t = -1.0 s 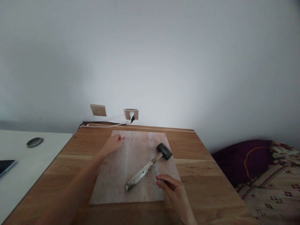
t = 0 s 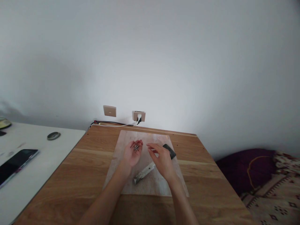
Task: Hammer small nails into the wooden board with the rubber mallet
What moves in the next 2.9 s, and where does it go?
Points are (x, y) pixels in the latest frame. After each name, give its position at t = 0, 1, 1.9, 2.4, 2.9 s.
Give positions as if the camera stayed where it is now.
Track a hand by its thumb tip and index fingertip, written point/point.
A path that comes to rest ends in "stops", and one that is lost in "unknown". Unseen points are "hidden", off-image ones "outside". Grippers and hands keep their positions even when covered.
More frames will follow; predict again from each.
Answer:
pale square wooden board: (145, 159) (145, 159) (125, 158) (110, 156) (129, 163)
bunch of small metal nails: (136, 148) hidden (124, 154) stops
left hand: (135, 138)/(137, 138) (150, 157)/(152, 154) (93, 171)/(96, 166) (70, 171)/(69, 165) (88, 187)/(93, 179)
right hand: (149, 150)/(143, 146) (158, 166)/(156, 163) (155, 180)/(156, 173) (141, 182)/(139, 172) (164, 181)/(165, 174)

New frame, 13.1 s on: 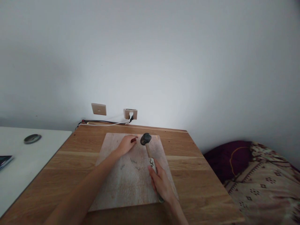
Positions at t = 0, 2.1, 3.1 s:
rubber mallet with black head and white-wrapped wooden handle: (151, 161) hidden (141, 154)
left hand: (138, 141)/(137, 139) (132, 148)/(136, 149) (133, 140)/(132, 136)

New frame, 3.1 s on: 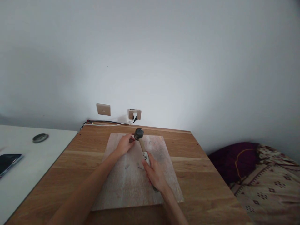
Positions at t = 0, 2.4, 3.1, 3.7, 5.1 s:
rubber mallet with black head and white-wrapped wooden handle: (145, 154) hidden (153, 162) (156, 170) (138, 155)
left hand: (137, 140)/(136, 136) (132, 141)/(131, 138) (133, 156)/(138, 150) (127, 141)/(131, 140) (127, 141)/(129, 136)

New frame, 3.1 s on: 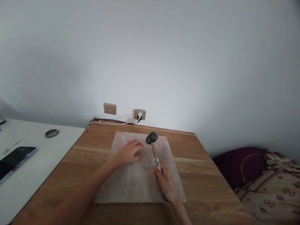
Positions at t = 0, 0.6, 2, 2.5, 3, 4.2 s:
rubber mallet with black head and white-wrapped wooden handle: (157, 161) (159, 168) (142, 153) (141, 154) (147, 161) (142, 156)
left hand: (137, 154)/(142, 149) (131, 139)/(135, 139) (131, 139)/(133, 134) (128, 140)/(130, 136) (132, 170)/(133, 174) (126, 139)/(129, 136)
right hand: (152, 163)/(151, 162) (156, 171)/(155, 168) (138, 157)/(138, 152) (138, 158)/(137, 152) (144, 165)/(144, 159) (139, 161)/(139, 154)

